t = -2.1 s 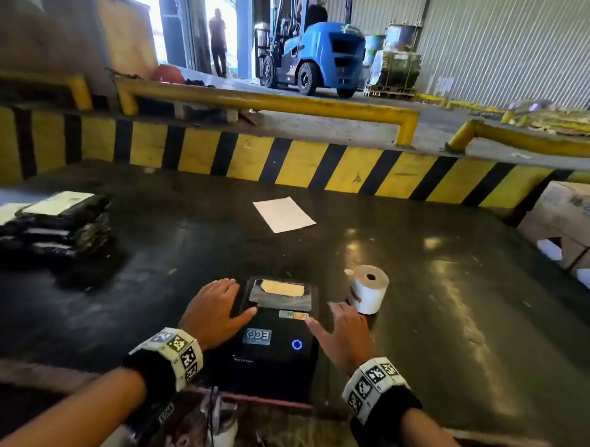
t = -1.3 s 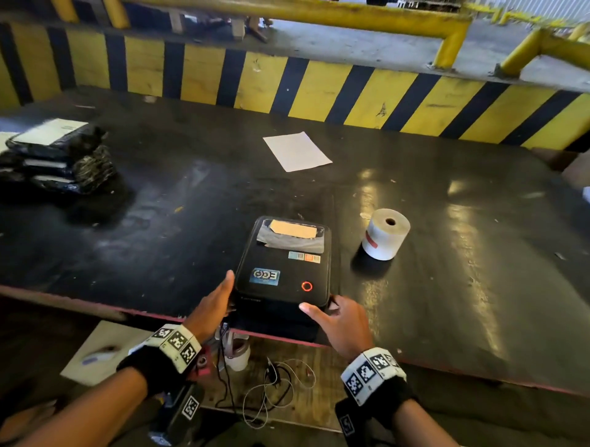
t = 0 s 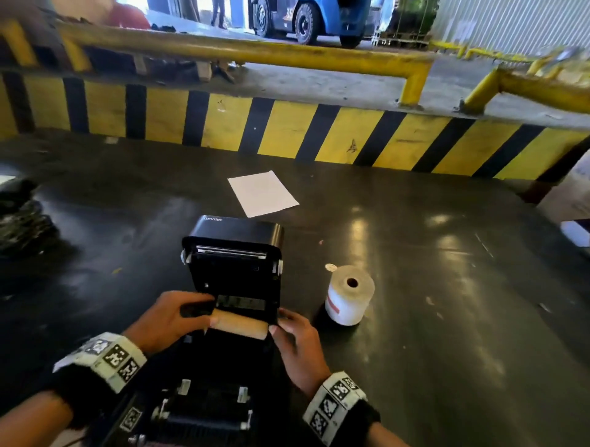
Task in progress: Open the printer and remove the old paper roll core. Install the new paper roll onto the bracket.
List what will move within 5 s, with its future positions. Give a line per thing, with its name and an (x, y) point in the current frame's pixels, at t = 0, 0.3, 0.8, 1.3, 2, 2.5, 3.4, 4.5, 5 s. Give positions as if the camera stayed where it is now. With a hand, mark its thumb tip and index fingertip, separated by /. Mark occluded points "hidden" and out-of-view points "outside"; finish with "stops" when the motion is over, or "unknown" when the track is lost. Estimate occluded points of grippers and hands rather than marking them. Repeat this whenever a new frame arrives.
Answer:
brown cardboard core: (239, 324) (330, 319) (415, 366) (404, 363) (375, 367) (376, 380) stops
white paper roll: (348, 295) (348, 295) (348, 295) (348, 295) (348, 295) (346, 291) (383, 322) (348, 392) (344, 382)
black spindle rod: hidden hidden (386, 365) (382, 376) (376, 390) (384, 394) (384, 394) (384, 394) (389, 403)
black roll guide plate: hidden (343, 311) (427, 364) (410, 359) (392, 377) (393, 381) (395, 387) stops
black roll guide plate: hidden (283, 306) (347, 352) hidden hidden hidden hidden hidden hidden
orange tape strip: (332, 304) (332, 304) (332, 304) (332, 304) (332, 304) (349, 309) (390, 320) (432, 444) hidden
left hand: (211, 324)/(217, 301) (294, 312)/(297, 306) (353, 357)/(346, 339) (379, 363)/(375, 353) (348, 377)/(345, 364) (336, 311)/(339, 287) (385, 302)/(376, 316) (346, 372)/(332, 381) (345, 362)/(333, 372)
right hand: (269, 326)/(265, 326) (338, 318)/(341, 309) (419, 360)/(424, 358) (407, 356)/(411, 354) (391, 381)/(397, 381) (350, 310)/(350, 286) (406, 309)/(403, 290) (435, 445)/(441, 432) (392, 391)/(404, 401)

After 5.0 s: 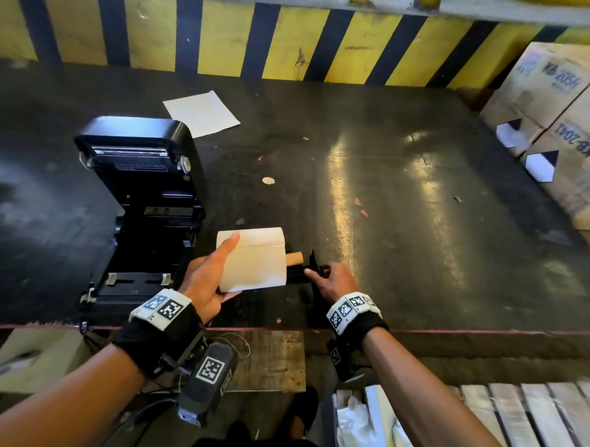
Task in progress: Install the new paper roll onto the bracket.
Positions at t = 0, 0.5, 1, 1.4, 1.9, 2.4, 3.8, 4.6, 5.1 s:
white paper roll: (252, 259) (258, 234) (248, 235) (240, 230) (255, 216) (260, 217) (249, 195) (259, 183) (312, 196)
black spindle rod: (296, 275) (282, 275) (272, 273) (280, 264) (318, 213) (308, 203) (273, 176) (222, 177) (282, 186)
black roll guide plate: (313, 270) (312, 272) (304, 259) (301, 252) (306, 252) (306, 252) (288, 171) (318, 174) (335, 176)
left hand: (242, 237)/(238, 249) (246, 211)/(239, 225) (236, 214)/(232, 227) (228, 211)/(225, 221) (239, 197)/(238, 207) (244, 201)/(240, 208) (223, 180)/(233, 189) (243, 166)/(234, 182) (272, 187)/(281, 202)
right hand: (304, 269)/(318, 277) (300, 277)/(312, 267) (308, 296)/(302, 276) (310, 263)/(305, 257) (347, 218)/(340, 217) (321, 203)/(312, 205) (289, 177)/(282, 151) (286, 152)/(270, 155) (331, 178)/(320, 186)

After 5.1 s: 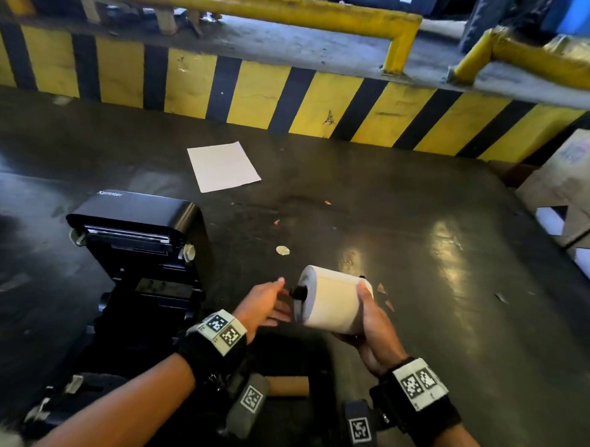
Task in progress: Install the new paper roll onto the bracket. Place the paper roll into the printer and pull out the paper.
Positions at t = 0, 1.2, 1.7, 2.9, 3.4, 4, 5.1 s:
white paper roll: (333, 300) (290, 313) (185, 312) (144, 328) (142, 328) (139, 334) (149, 331)
black roll guide plate: (363, 278) hidden (214, 286) hidden hidden hidden hidden
black roll guide plate: hidden (250, 316) (110, 317) hidden hidden hidden hidden
left hand: (287, 279)/(294, 297) (254, 329)/(255, 290) (119, 295)/(151, 305) (101, 329)/(107, 315) (93, 356)/(88, 360) (87, 367)/(74, 380) (91, 366)/(87, 372)
right hand: (358, 281)/(344, 288) (311, 290)/(297, 298) (194, 297)/(190, 289) (134, 338)/(173, 308) (137, 348)/(151, 356) (139, 366)/(138, 372) (150, 369)/(156, 372)

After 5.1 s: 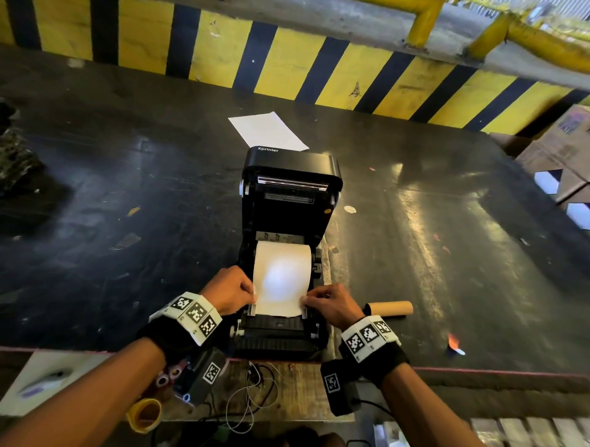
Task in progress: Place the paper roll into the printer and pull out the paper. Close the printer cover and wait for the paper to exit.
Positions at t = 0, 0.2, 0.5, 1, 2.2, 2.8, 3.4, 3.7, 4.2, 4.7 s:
black label printer with hinged cover: (289, 207) (289, 207) (289, 207) (289, 207) (289, 207) (289, 207) (290, 200) (287, 236) (283, 282) (281, 288)
left hand: (258, 296)/(254, 301) (256, 292)/(255, 296) (258, 292)/(254, 294) (256, 295)/(254, 299) (255, 368)/(273, 369) (258, 271)/(266, 259) (259, 163)/(253, 170) (254, 232)/(249, 200) (243, 323)/(235, 292) (222, 394)/(232, 321)
right hand: (302, 297)/(302, 301) (303, 299)/(302, 304) (303, 301)/(304, 308) (280, 325)/(282, 322) (286, 373)/(278, 373) (314, 260)/(315, 269) (334, 174)/(335, 191) (338, 238)/(341, 213) (323, 329)/(330, 302) (313, 381)/(330, 317)

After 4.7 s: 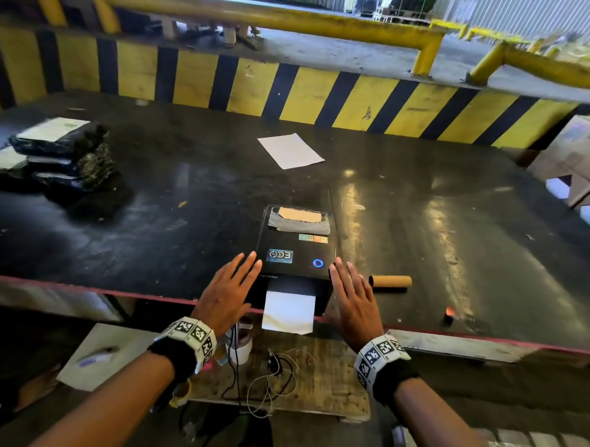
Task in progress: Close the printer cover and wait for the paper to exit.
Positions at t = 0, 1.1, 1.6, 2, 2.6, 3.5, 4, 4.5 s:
right hand: (319, 323)/(332, 270) (320, 320)/(329, 272) (319, 320)/(328, 271) (319, 321)/(329, 271) (316, 318)/(328, 270) (319, 308)/(328, 266) stops

